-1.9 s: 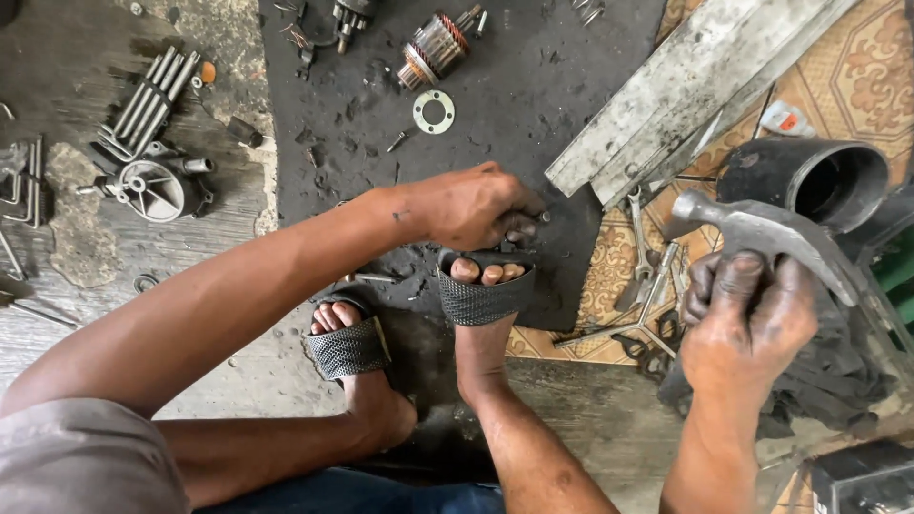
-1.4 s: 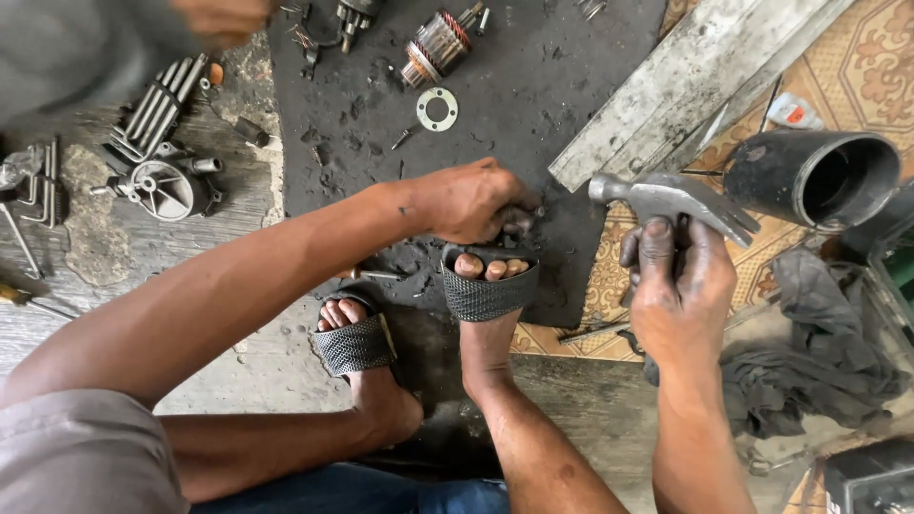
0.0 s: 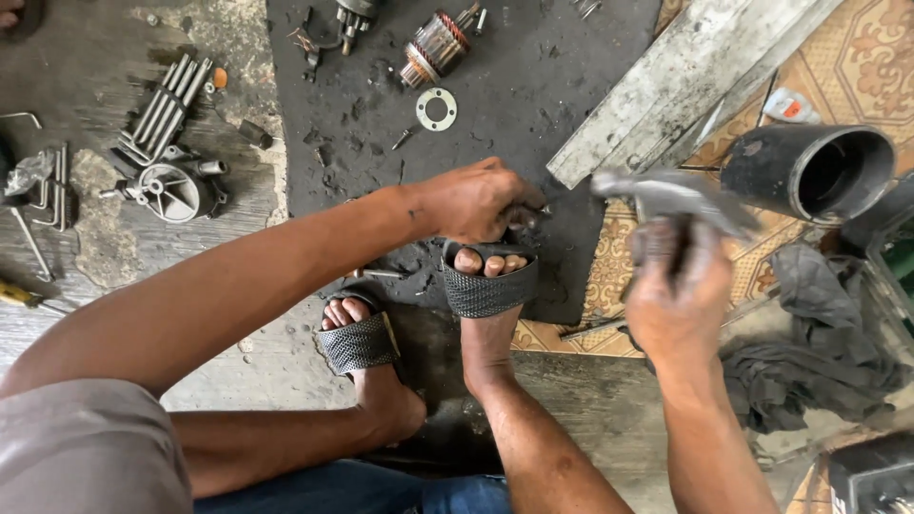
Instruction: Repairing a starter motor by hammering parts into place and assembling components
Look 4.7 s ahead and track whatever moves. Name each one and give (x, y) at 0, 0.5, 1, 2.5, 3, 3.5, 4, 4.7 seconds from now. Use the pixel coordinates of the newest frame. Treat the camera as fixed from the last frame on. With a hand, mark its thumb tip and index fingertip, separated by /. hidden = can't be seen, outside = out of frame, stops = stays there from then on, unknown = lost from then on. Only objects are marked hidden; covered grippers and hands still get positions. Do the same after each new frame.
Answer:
steel claw hammer: (671, 214) (684, 202) (736, 205) (646, 225) (718, 226) (576, 232) (571, 244) (571, 244)
cylindrical starter solenoid: (514, 224) (514, 224) (514, 224) (514, 224) (514, 224) (514, 224) (465, 174) outside
small steel punch: (543, 210) (541, 209) (537, 215) (530, 216) (525, 206) (482, 179) (420, 140) (422, 392)
left hand: (535, 221)/(539, 222) (518, 210)/(512, 226) (499, 212)/(513, 232) (512, 217)/(534, 222) (509, 213)/(527, 221) (453, 253)/(471, 198) (492, 205)/(438, 171) (548, 428)/(471, 410)
right hand: (651, 217)/(640, 245) (674, 215)/(664, 210) (723, 210)/(701, 228) (635, 236)/(626, 255) (705, 232)/(694, 245) (578, 258)/(578, 203) (550, 234)/(565, 201) (639, 400)/(640, 356)

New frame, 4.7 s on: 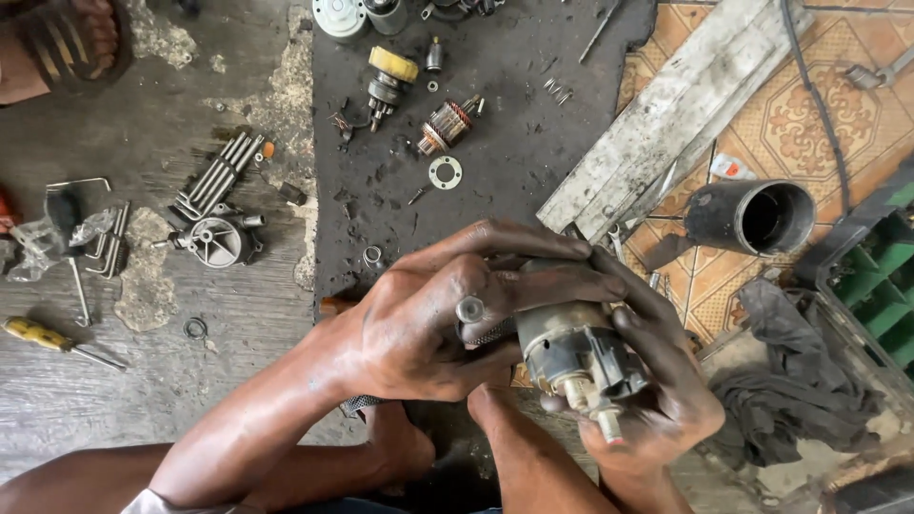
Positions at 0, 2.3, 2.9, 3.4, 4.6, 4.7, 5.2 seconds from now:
cylindrical starter solenoid: (571, 343) (566, 357) (611, 341) (623, 346) (598, 364) (597, 364) (593, 371)
small steel punch: (470, 310) (424, 324) (501, 373) (528, 405) (467, 381) (467, 379) (466, 371)
left hand: (547, 331)/(501, 315) (518, 372)/(459, 348) (564, 360)/(520, 363) (572, 378)/(534, 381) (562, 383)/(492, 377) stops
right hand: (614, 354)/(611, 320) (559, 382)/(609, 359) (561, 392)/(638, 326) (587, 402)/(639, 324) (575, 436)/(638, 349) (571, 439)/(633, 350) (607, 394)/(624, 355)

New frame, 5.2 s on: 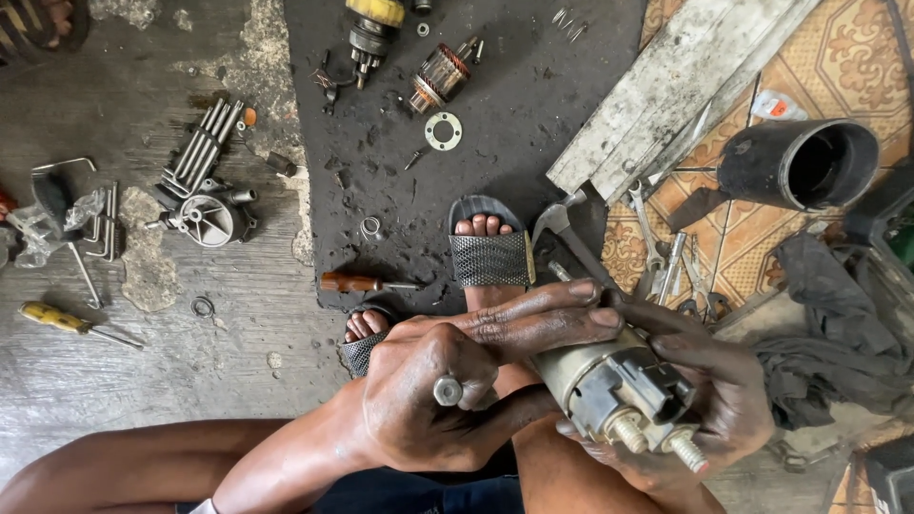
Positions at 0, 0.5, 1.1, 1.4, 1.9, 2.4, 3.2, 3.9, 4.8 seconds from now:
cylindrical starter solenoid: (606, 381) (605, 383) (605, 380) (601, 377) (592, 369) (558, 308) (498, 189) (480, 238) (489, 226)
small steel punch: (448, 391) (448, 384) (450, 380) (449, 377) (447, 372) (476, 279) (465, 162) (440, 223) (422, 155)
left hand: (559, 398)/(473, 395) (555, 399)/(468, 395) (554, 395)/(472, 389) (552, 393)/(475, 386) (553, 387)/(466, 379) (518, 333)/(486, 289) (491, 211)/(471, 179) (476, 244)/(447, 239) (447, 166)/(464, 175)
right hand: (625, 379)/(646, 336) (667, 344)/(627, 316) (592, 413)/(664, 339) (593, 423)/(663, 332) (587, 415)/(648, 330) (574, 301)/(572, 269) (514, 186)/(502, 172) (470, 206)/(465, 187) (565, 187)/(555, 174)

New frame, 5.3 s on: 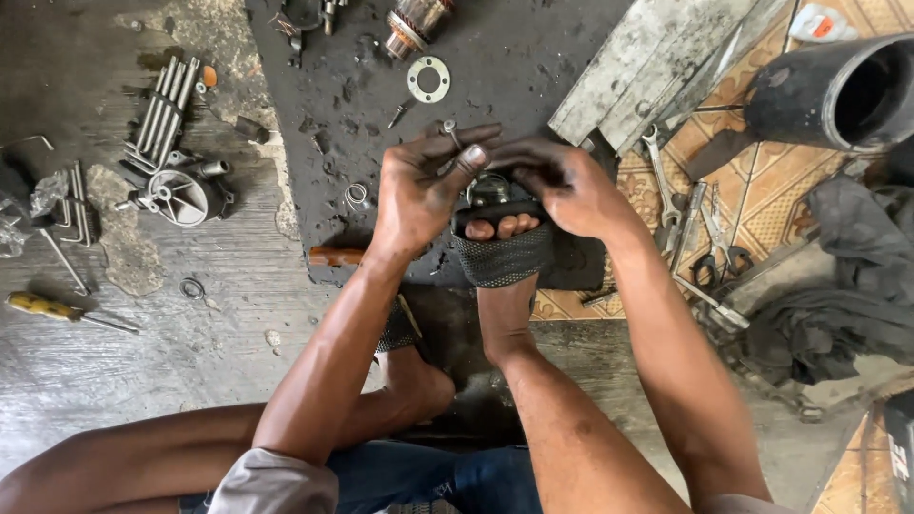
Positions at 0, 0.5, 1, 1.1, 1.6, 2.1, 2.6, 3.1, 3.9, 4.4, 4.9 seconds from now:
cylindrical starter solenoid: (488, 190) (501, 191) (520, 193) (520, 193) (520, 193) (520, 193) (520, 193) (490, 189) (523, 179) (522, 255) (521, 309)
small steel punch: (451, 131) (460, 148) (489, 145) (497, 142) (516, 157) (494, 162) (493, 161) (459, 171) (391, 153) (358, 218) (344, 267)
left hand: (487, 151)/(494, 129) (499, 153)/(507, 147) (505, 159)/(511, 164) (511, 160)/(511, 167) (485, 181)/(514, 177) (485, 183)/(500, 184) (501, 173)/(500, 178) (483, 211)/(469, 182) (525, 244)/(435, 212) (469, 311)/(409, 275) (452, 318)/(410, 314)
right hand: (518, 175)/(495, 153) (522, 186)/(495, 170) (540, 153)/(518, 132) (543, 148)/(522, 126) (551, 138)/(533, 121) (513, 172)/(508, 159) (519, 157)/(507, 148) (534, 191)/(517, 166) (528, 234)/(562, 149) (540, 286)/(570, 208) (563, 301)/(583, 253)

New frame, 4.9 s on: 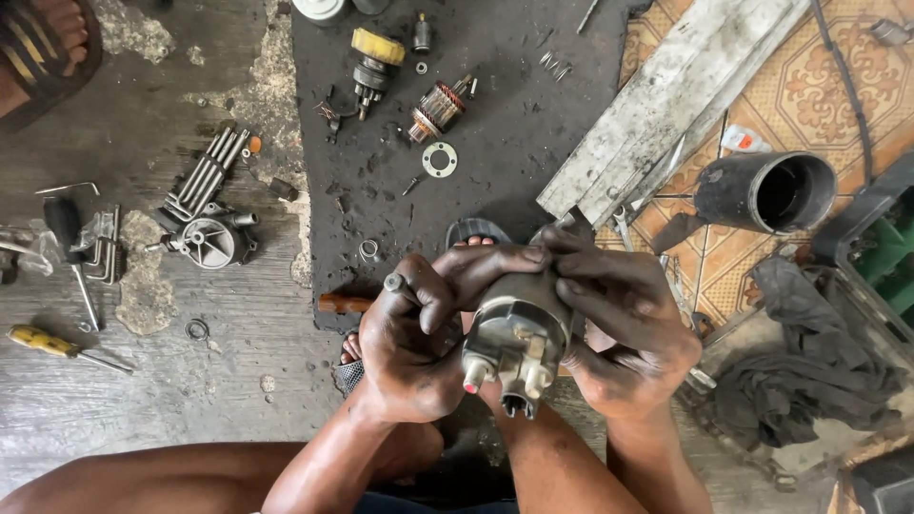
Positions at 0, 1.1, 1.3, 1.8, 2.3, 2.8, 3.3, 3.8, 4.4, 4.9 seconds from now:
cylindrical starter solenoid: (517, 331) (520, 352) (527, 360) (580, 403) (592, 444) (596, 442) stops
small steel punch: (397, 286) (393, 331) (387, 350) (406, 461) (412, 510) outside outside outside outside outside
left hand: (473, 321)/(438, 325) (510, 389)/(440, 354) (511, 395)/(435, 366) (525, 412)/(521, 358) (543, 444)/(539, 414) (552, 443)/(539, 428) (550, 457)/(547, 435) (549, 455)/(547, 408) (549, 464)/(551, 408) (555, 456)/(558, 409)
right hand: (549, 328)/(563, 290) (571, 352)/(533, 305) (552, 414)/(548, 289) (598, 338)/(535, 326) (618, 344)/(527, 360) (622, 330)/(523, 376) (625, 326)/(523, 380) stops

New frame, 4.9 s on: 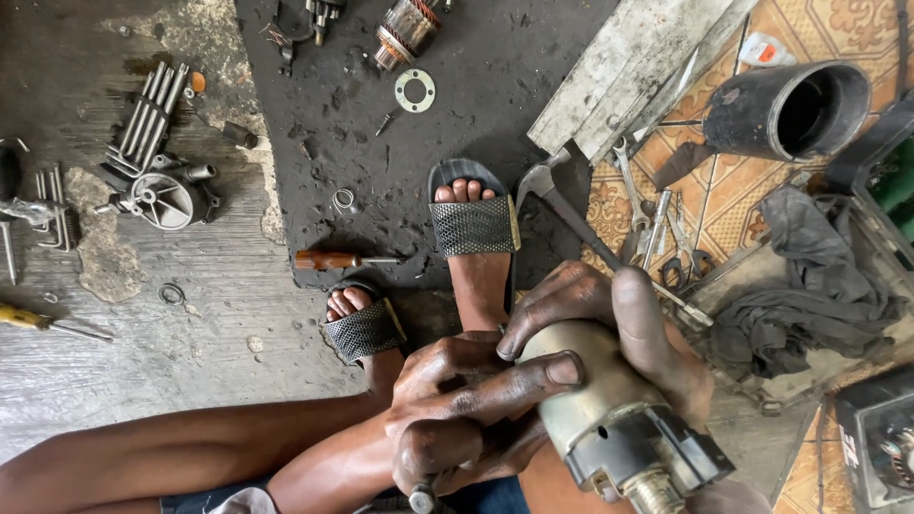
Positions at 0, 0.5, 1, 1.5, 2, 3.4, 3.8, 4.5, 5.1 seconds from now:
steel claw hammer: (574, 220) (574, 220) (574, 220) (574, 220) (574, 220) (602, 161) (563, 143) (555, 142) (629, 211)
cylindrical starter solenoid: (604, 408) (594, 381) (464, 166) (469, 200) (473, 199) (506, 192) stops
small steel punch: (423, 500) (434, 461) (409, 148) hidden hidden (532, 175) hidden hidden (525, 181)
left hand: (552, 419)/(554, 374) (521, 420)/(559, 326) (460, 183)/(420, 167) (461, 216)/(450, 187) (470, 228)/(457, 188) (522, 183)/(526, 184) (507, 190)/(501, 192) (490, 201)/(496, 196) (508, 194)/(507, 208)
right hand: (637, 281)/(509, 350) (629, 251)/(551, 332) (481, 164)/(447, 126) (489, 190)/(458, 166) (475, 198)/(458, 169) (575, 153)/(585, 161) (518, 162)/(548, 186) (550, 163)/(543, 183) (632, 254)/(616, 247)

